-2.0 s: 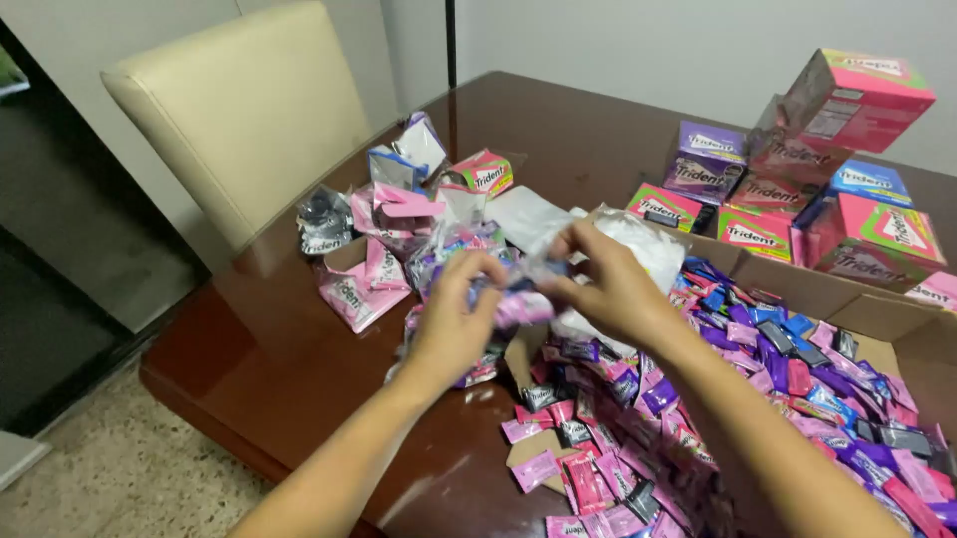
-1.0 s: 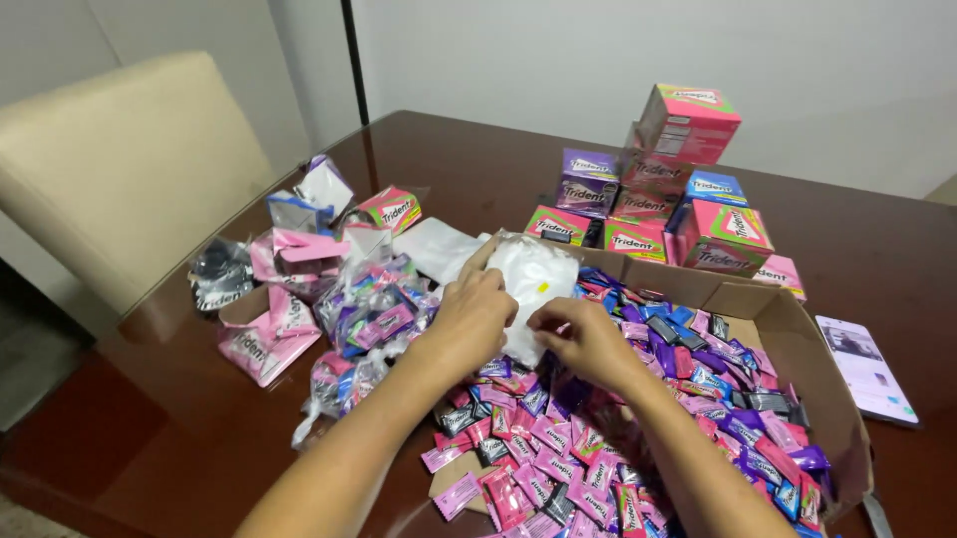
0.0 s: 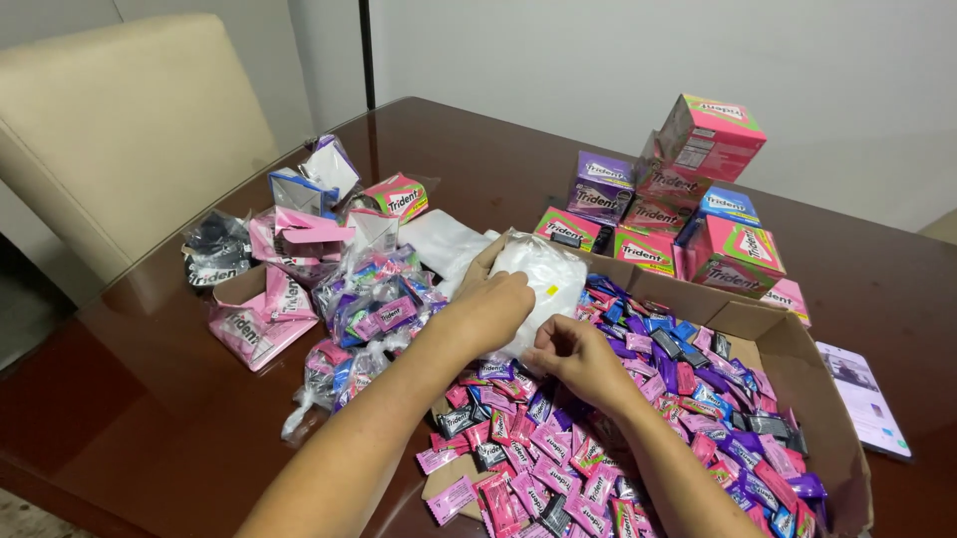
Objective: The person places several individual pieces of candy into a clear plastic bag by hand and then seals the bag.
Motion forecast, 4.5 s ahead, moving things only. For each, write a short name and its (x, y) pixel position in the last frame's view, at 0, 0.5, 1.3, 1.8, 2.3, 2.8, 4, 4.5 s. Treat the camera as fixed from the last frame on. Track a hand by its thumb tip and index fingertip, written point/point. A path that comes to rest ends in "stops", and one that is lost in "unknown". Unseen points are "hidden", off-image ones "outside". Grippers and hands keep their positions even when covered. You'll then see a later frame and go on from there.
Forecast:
clear plastic bag: (535, 306) (536, 307) (536, 314) (636, 334) (730, 345) (725, 317) (699, 365) (661, 370)
left hand: (501, 312)/(511, 317) (505, 334)/(510, 322) (516, 337)/(521, 291) (558, 264)/(579, 267) (671, 292)/(666, 311) (650, 273)/(638, 261) (712, 327)/(696, 273) (675, 297)/(649, 308)
right hand: (529, 359)/(536, 354) (537, 355)/(534, 344) (547, 344)/(550, 335) (672, 318)/(681, 307) (816, 317)/(824, 301) (845, 303)/(865, 262) (667, 332)/(692, 269) (679, 340)/(704, 284)

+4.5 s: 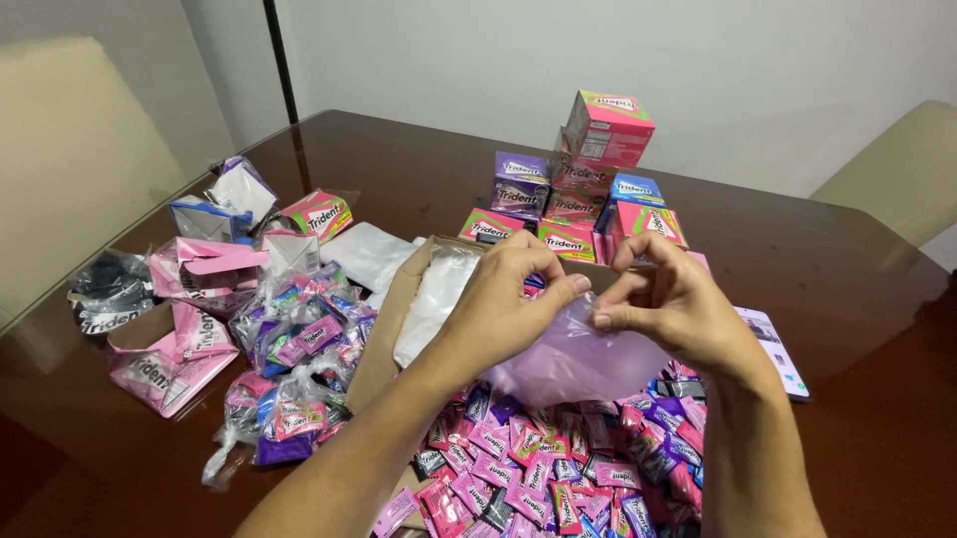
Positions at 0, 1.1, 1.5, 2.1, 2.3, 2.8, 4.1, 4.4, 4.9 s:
clear plastic bag: (576, 353) (612, 274) (591, 308) (532, 342) (536, 344) (556, 324) (566, 327) stops
light pink gum packet: hidden hidden hidden hidden hidden hidden hidden (625, 316) (624, 289)
left hand: (579, 283)/(559, 296) (523, 281)/(552, 294) (522, 293)/(574, 254) (521, 300)/(553, 314) (522, 297)/(549, 303) (529, 300)/(557, 266) (546, 320)/(565, 271) stops
right hand: (593, 322)/(610, 267) (668, 265)/(664, 254) (643, 283)/(658, 280) (595, 339)/(594, 333) (606, 291)/(602, 286) (610, 279)/(598, 265) (611, 284)/(615, 267) (623, 344)/(628, 333) (621, 301)/(626, 283)

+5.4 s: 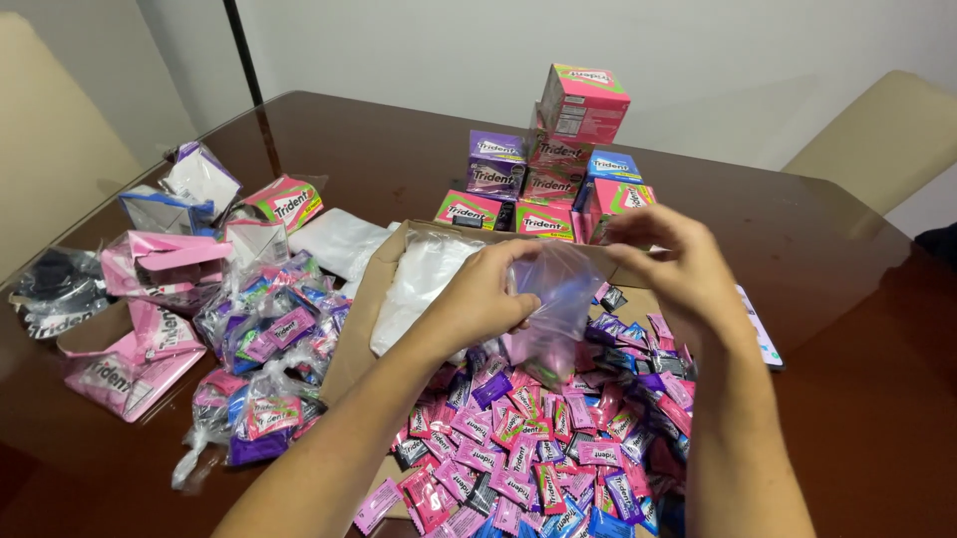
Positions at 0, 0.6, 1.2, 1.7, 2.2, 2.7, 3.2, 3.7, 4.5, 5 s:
clear plastic bag: (550, 314) (550, 311) (554, 319) (553, 313) (557, 309) (539, 292) (539, 292) (543, 298) stops
left hand: (523, 293)/(539, 249) (531, 295)/(548, 251) (537, 303)/(549, 257) (528, 300)/(545, 255) (533, 301)/(548, 256) (514, 273)/(531, 221) (513, 271)/(526, 226) (523, 278)/(535, 234) stops
right hand: (603, 253)/(605, 226) (619, 324)/(615, 313) (564, 283)/(565, 257) (622, 342)/(622, 321) (615, 245)/(627, 221) (592, 308)/(601, 292) (589, 341)/(587, 319) (622, 246)/(638, 237) (558, 352)/(554, 320) (603, 251)/(612, 264)

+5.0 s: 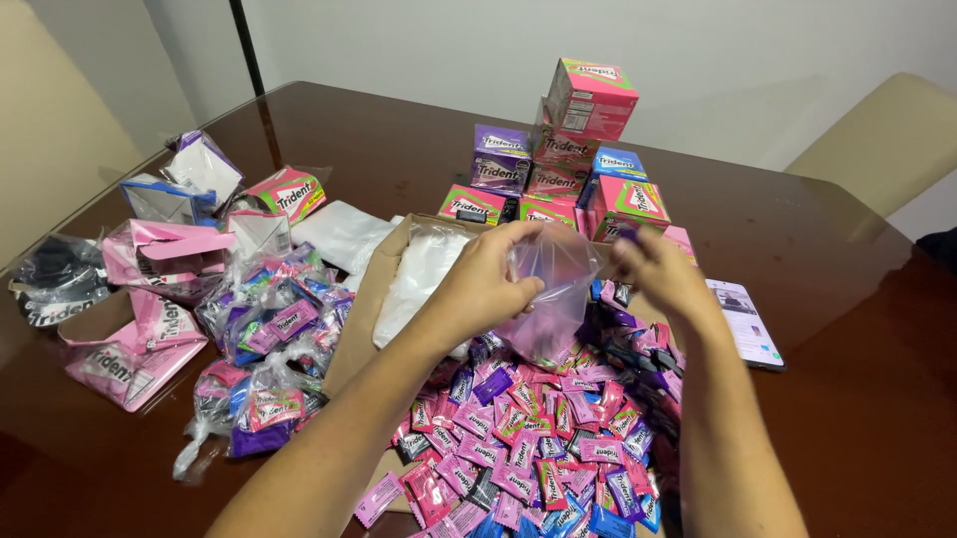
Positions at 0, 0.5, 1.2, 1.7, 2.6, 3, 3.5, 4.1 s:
clear plastic bag: (549, 296) (549, 299) (550, 294) (531, 268) (552, 283) stops
left hand: (528, 277)/(543, 235) (528, 282)/(542, 235) (534, 283)/(543, 230) (511, 254)/(513, 196) (538, 283)/(543, 224) (540, 284)/(545, 223) (536, 283)/(542, 222) (543, 290)/(548, 228)
right hand: (608, 248)/(617, 262) (591, 252)/(595, 242) (600, 242)/(621, 223) (577, 292)/(579, 280) (595, 245)/(604, 224) (618, 319)/(613, 303) (616, 319)/(623, 294) (615, 271)/(617, 259)

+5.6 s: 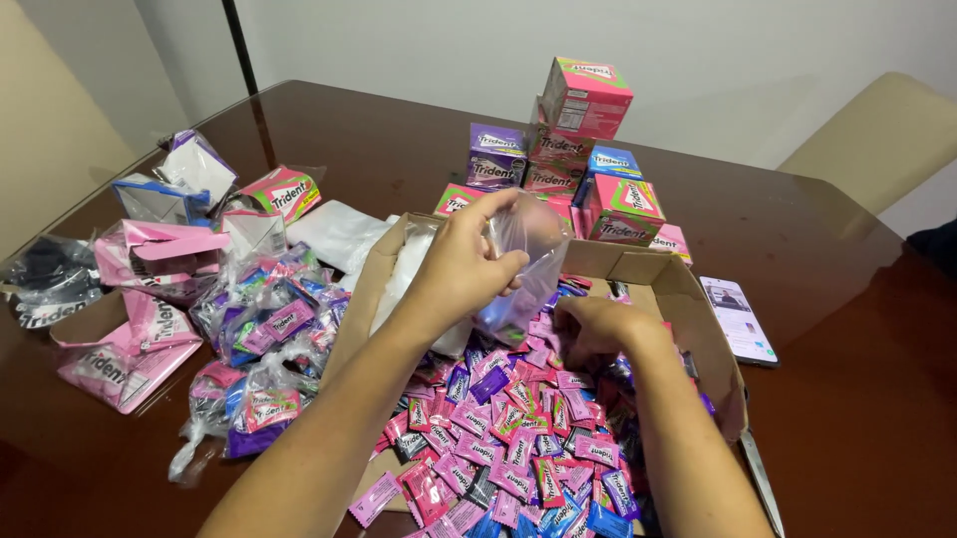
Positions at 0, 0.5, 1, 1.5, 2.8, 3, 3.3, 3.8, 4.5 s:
clear plastic bag: (525, 269) (542, 283) (532, 284) (529, 279) (538, 286) (539, 284) (548, 288) (527, 281) (543, 286)
left hand: (518, 257)/(516, 197) (538, 275)/(540, 215) (522, 266)/(523, 208) (521, 260)/(521, 205) (528, 269)/(532, 218) (530, 272)/(533, 218) (541, 282)/(544, 228) (519, 264)/(521, 210) (530, 273)/(536, 222)
right hand: (573, 370)/(560, 332) (610, 221)/(637, 199) (551, 350)/(574, 325) (577, 334)/(569, 318) (572, 323)/(579, 303) (597, 304)/(594, 293) (582, 243)/(598, 229) (614, 390)/(603, 364) (597, 376)/(585, 343)

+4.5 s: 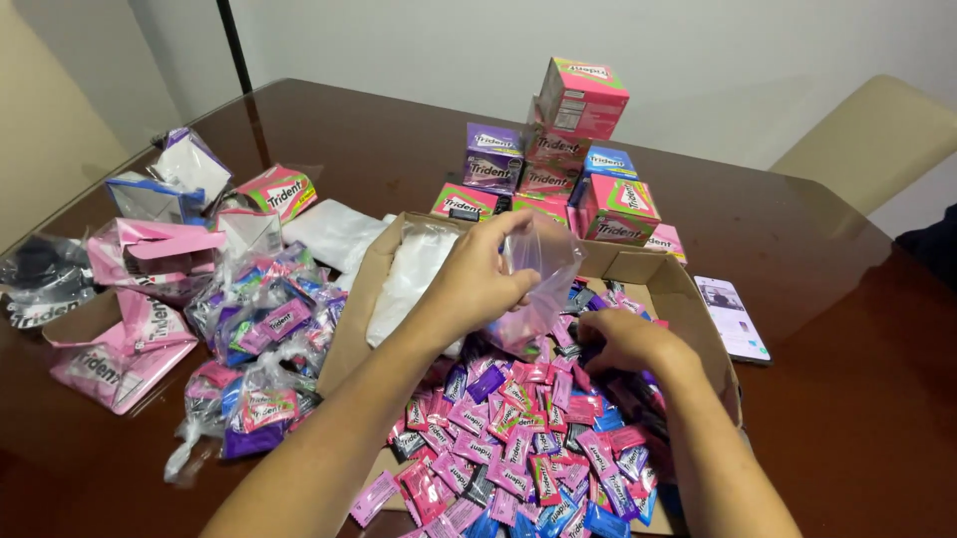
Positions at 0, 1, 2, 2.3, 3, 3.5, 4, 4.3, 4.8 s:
clear plastic bag: (538, 284) (571, 304) (518, 264) (487, 230) (501, 229) (541, 300) (563, 318) (558, 315) (553, 306)
left hand: (526, 271)/(531, 220) (545, 261)/(563, 233) (566, 262)/(575, 283) (515, 226)/(536, 238) (524, 231)/(533, 263) (524, 285)/(538, 277) (554, 277)/(562, 273) (548, 278)/(567, 271) (545, 283)/(536, 285)
right hand: (591, 373)/(579, 341) (596, 271)/(600, 265) (528, 321)/(544, 322) (537, 315)/(545, 335) (569, 291)/(550, 276) (544, 285)/(537, 288) (565, 275)/(559, 268) (563, 274)/(581, 251) (557, 290)/(568, 269)

